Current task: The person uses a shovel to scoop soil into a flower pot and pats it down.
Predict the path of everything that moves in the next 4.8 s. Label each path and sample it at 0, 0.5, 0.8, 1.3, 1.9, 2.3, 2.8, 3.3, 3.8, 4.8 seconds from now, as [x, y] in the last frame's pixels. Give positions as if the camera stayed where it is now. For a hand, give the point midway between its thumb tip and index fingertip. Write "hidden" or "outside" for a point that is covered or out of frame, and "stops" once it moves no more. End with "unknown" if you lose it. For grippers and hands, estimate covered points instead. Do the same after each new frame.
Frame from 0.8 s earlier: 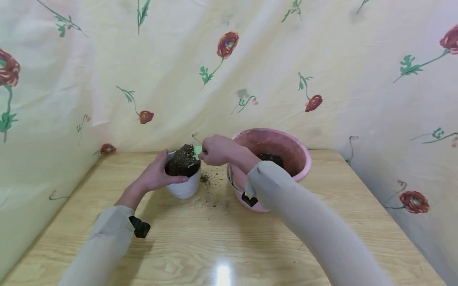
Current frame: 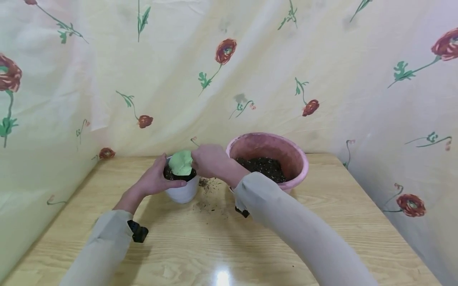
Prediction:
small green garden shovel: [185, 162] [195, 157] [205, 149] [230, 133] [265, 143] [265, 149] [265, 158] [260, 166] [261, 172] [258, 167]
left hand: [189, 169] [182, 167] [185, 166] [208, 159] [241, 154] [258, 154] [260, 156] [257, 156] [256, 156] unknown
right hand: [204, 166] [216, 160] [226, 155] [253, 142] [289, 147] [287, 154] [285, 157] [281, 166] [280, 174] [281, 172]

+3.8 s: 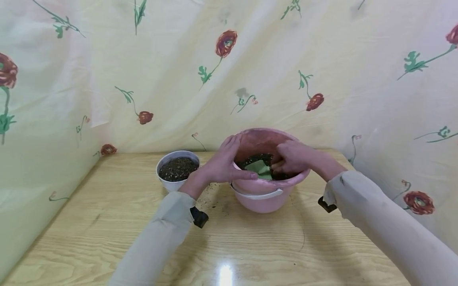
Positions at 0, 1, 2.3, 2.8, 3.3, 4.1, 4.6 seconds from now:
small green garden shovel: [263, 169] [259, 164] [265, 145] [255, 142] [231, 142] [200, 147] [192, 154]
right hand: [282, 172] [283, 169] [288, 155] [278, 152] [252, 150] [223, 155] [214, 157]

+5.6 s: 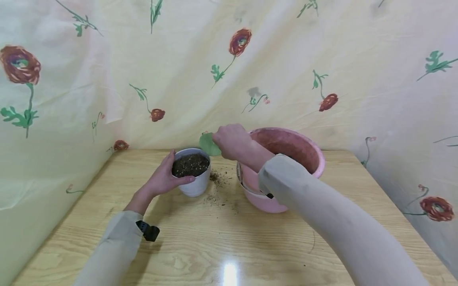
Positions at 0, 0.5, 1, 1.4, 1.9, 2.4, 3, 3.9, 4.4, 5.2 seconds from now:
small green garden shovel: [212, 144] [224, 135] [257, 124] [280, 134] [276, 147] [269, 162] [275, 170] [271, 164] [272, 153] [272, 144]
left hand: [191, 162] [193, 162] [224, 151] [254, 151] [273, 155] [267, 153] [268, 153] [266, 153] [266, 153] [263, 151]
right hand: [233, 147] [247, 139] [283, 134] [307, 139] [296, 149] [287, 158] [298, 168] [301, 169] [297, 160] [296, 155]

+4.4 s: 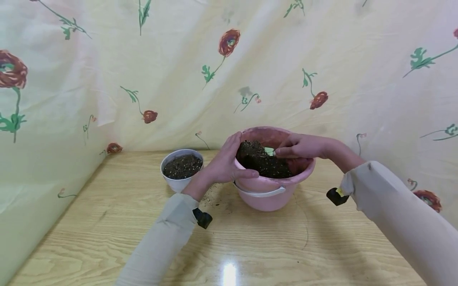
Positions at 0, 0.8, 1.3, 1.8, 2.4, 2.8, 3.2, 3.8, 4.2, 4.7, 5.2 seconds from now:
small green garden shovel: [263, 151] [261, 142] [250, 140] [222, 139] [197, 144] [196, 152] [196, 154] [190, 154] [189, 148] [194, 164] [189, 167]
left hand: [257, 151] [253, 149] [232, 146] [204, 148] [186, 161] unknown
right hand: [286, 157] [286, 152] [275, 150] [244, 149] [218, 153] [217, 157] [217, 160] [211, 162] [212, 157] [214, 176] [208, 175]

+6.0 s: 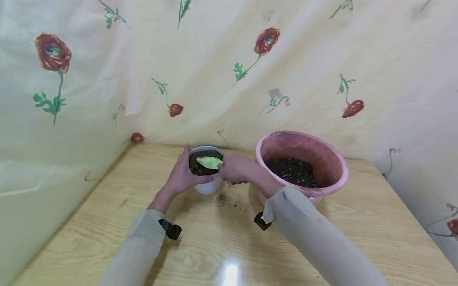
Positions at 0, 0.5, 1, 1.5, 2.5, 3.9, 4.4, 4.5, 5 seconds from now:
small green garden shovel: [213, 163] [214, 167] [213, 169] [211, 160] [218, 163] [261, 143] [299, 153] [302, 156] [292, 168]
left hand: [207, 159] [205, 159] [205, 161] [204, 160] [204, 162] [217, 154] [253, 154] [259, 155] [288, 158]
right hand: [229, 173] [234, 170] [236, 172] [229, 168] [234, 175] [285, 155] [327, 165] [327, 165] [313, 172]

